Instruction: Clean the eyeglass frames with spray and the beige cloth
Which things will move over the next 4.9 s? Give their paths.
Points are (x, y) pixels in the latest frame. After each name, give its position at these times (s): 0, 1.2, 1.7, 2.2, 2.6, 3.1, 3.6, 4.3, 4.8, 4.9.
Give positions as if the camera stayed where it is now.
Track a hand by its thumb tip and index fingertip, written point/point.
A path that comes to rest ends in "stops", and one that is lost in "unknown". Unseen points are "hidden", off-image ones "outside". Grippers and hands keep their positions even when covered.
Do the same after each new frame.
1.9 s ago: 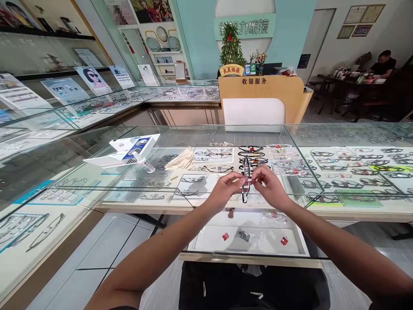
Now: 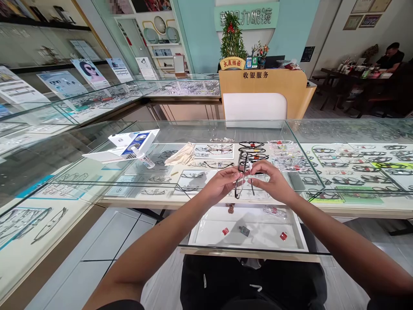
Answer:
left hand: (241, 175)/(240, 175) (247, 181)/(244, 184) (247, 180)/(245, 183) (244, 176)/(242, 179) (239, 171)/(236, 175) (238, 171)/(236, 175) (241, 173)/(238, 179) (242, 174)/(238, 179) (244, 177)/(241, 180) (244, 178)/(242, 182)
right hand: (248, 181)/(251, 177) (250, 175)/(257, 169) (258, 179)/(259, 170) (261, 180)/(269, 178) (259, 179)/(265, 182) (251, 185)/(256, 187) (248, 192)/(252, 191) (247, 191)/(250, 191) (245, 188)/(244, 181) (243, 189)/(242, 179)

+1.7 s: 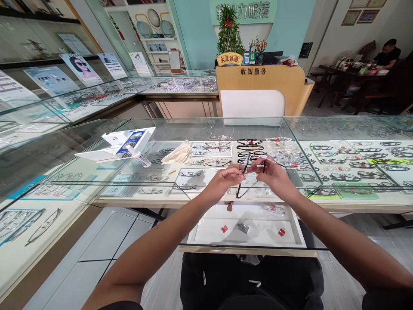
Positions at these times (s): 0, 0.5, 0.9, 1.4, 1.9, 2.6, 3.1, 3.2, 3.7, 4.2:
black thin-rimmed eyeglasses: (244, 176) (241, 174) (237, 168) (234, 170) (237, 171) (238, 172) (240, 172) (241, 172) (244, 173) (244, 180)
left hand: (245, 177)/(243, 181) (242, 174)/(240, 177) (236, 169)/(234, 173) (236, 168)/(234, 173) (239, 171)/(236, 177) (240, 172)/(236, 177) (241, 175)/(239, 178) (242, 176)/(240, 179) (245, 179)/(245, 182) (246, 178)/(246, 181)
right hand: (256, 177)/(257, 167) (259, 177)/(267, 175) (257, 177)/(263, 180) (249, 183)/(254, 185) (246, 190)/(250, 189) (245, 189)/(248, 189) (243, 186)/(242, 179) (241, 187)/(240, 177) (239, 186)/(238, 178) (241, 185)/(239, 181)

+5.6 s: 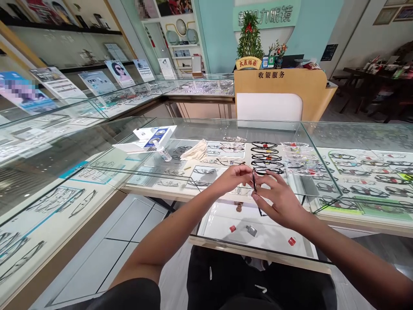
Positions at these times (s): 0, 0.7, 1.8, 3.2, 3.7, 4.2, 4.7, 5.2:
black thin-rimmed eyeglasses: (256, 188) (223, 217) (224, 202) (286, 93) (268, 112) (277, 108) (280, 107) (282, 106)
small white spray bottle: (165, 154) (165, 154) (158, 159) (235, 114) (241, 117) (244, 117) (222, 113) (201, 110)
left hand: (257, 177)/(255, 178) (207, 222)/(211, 211) (148, 155)/(149, 163) (224, 58)/(238, 126) (242, 98)/(244, 127) (253, 101)/(247, 135) unknown
right hand: (255, 197)/(254, 203) (217, 237)/(223, 237) (214, 201)/(214, 205) (281, 109)/(264, 128) (265, 119)/(251, 137) (276, 110)/(261, 125) (280, 105)/(266, 114) (284, 101)/(271, 110)

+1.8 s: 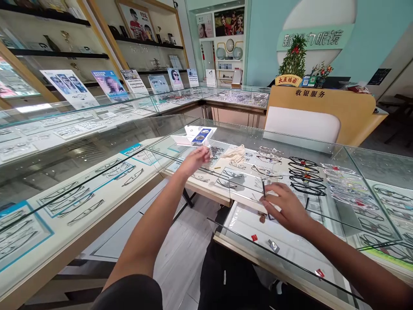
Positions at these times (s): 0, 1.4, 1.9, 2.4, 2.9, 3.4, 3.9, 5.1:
black thin-rimmed eyeglasses: (274, 205) (387, 119) (358, 132) (366, 130) (366, 129) (363, 128) (345, 134) (345, 133)
small white spray bottle: (208, 153) (316, 129) (310, 131) (322, 132) (298, 126) (278, 121) (213, 143) (218, 147)
left hand: (209, 148)/(206, 155) (334, 85)/(323, 139) (321, 115)/(310, 140) (336, 120)/(316, 149) unknown
right hand: (266, 202)/(263, 206) (380, 132)/(350, 145) (355, 138)/(332, 151) (365, 132)/(342, 142) (368, 128)/(346, 133) (367, 124)/(348, 130) (351, 129)/(338, 133) (350, 130)/(338, 134)

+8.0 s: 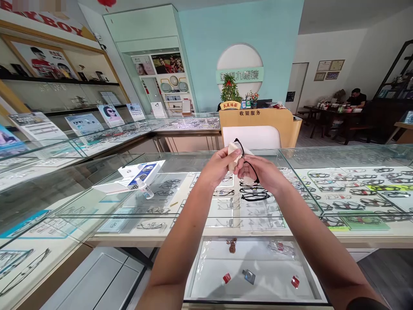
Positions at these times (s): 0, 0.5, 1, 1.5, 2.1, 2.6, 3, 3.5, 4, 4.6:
black thin-rimmed eyeglasses: (243, 158) (241, 167) (257, 145) (257, 143) (257, 143) (259, 143) (260, 143) (259, 144) stops
beige cloth: (235, 158) (230, 178) (245, 175) (256, 179) (255, 176) (250, 177) (244, 179) (241, 179) stops
left hand: (244, 150)/(239, 159) (234, 141)/(233, 160) (240, 149)/(242, 163) (255, 156)/(252, 167) (263, 153)/(257, 158) (250, 148)/(250, 157) (247, 145)/(248, 155) stops
right hand: (243, 157)/(240, 169) (240, 160)/(237, 173) (260, 143)/(253, 149) (260, 142)/(253, 148) (260, 143)/(251, 147) (258, 144)/(253, 147) (256, 165)/(258, 149) (251, 168)/(257, 155) (255, 166)/(261, 154) (251, 161)/(259, 154)

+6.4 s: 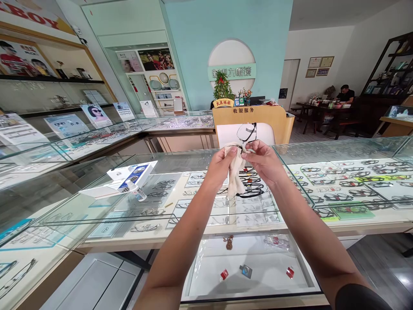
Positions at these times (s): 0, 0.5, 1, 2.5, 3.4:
left hand: (238, 146)/(238, 155) (234, 145)/(234, 150) (245, 153)/(241, 156) stops
right hand: (242, 157)/(256, 152) (240, 153)/(248, 151) (245, 146)/(243, 149) stops

